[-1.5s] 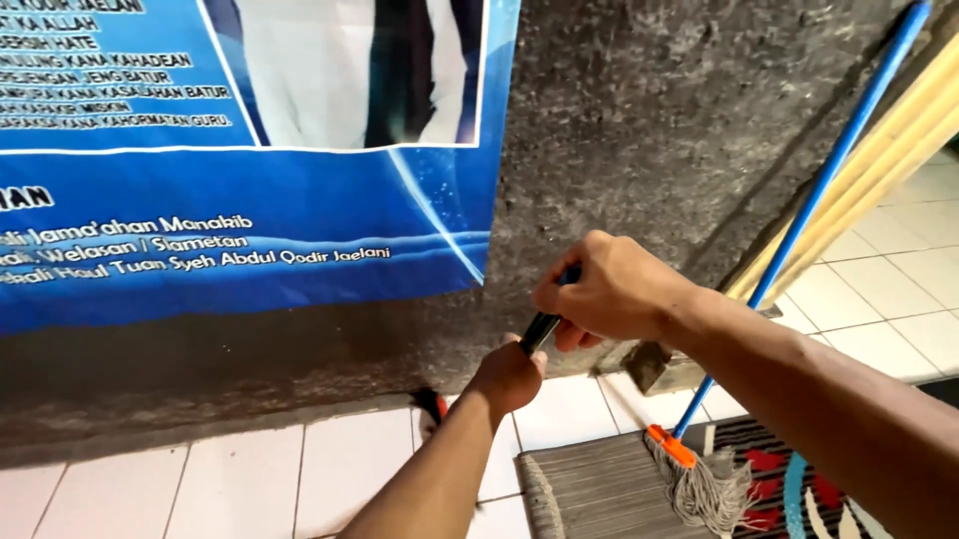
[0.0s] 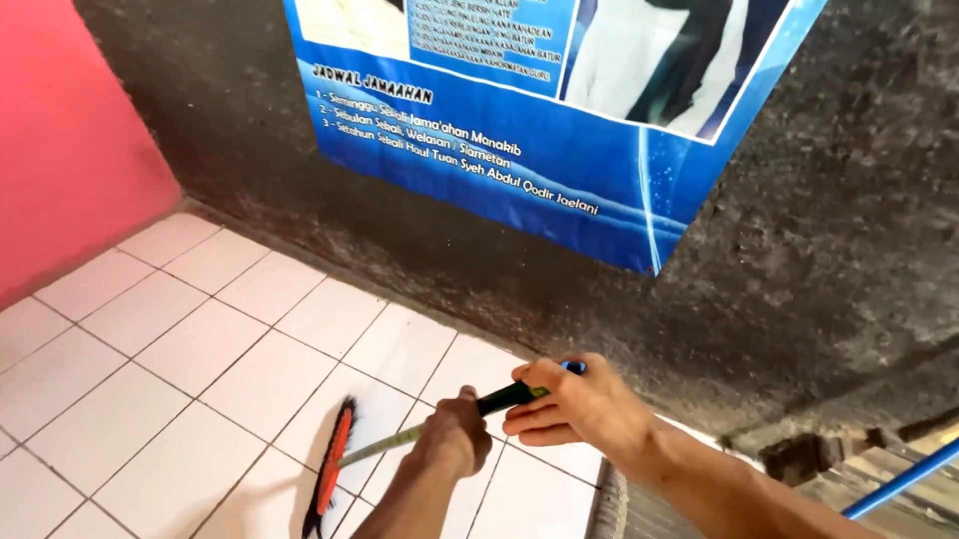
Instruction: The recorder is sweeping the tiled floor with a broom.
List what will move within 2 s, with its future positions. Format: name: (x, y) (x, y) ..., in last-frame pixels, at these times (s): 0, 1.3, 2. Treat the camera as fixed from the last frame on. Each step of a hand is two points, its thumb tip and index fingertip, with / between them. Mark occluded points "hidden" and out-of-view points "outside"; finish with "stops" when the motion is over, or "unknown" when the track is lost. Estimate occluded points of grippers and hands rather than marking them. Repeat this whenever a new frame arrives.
broom with red and black head: (498, 401) (716, 395) (775, 355)
left hand: (476, 422)/(471, 409) (680, 417)/(655, 414) (732, 374)/(706, 373)
right hand: (529, 361)/(515, 377) (791, 350)/(762, 364) (874, 318)/(836, 324)

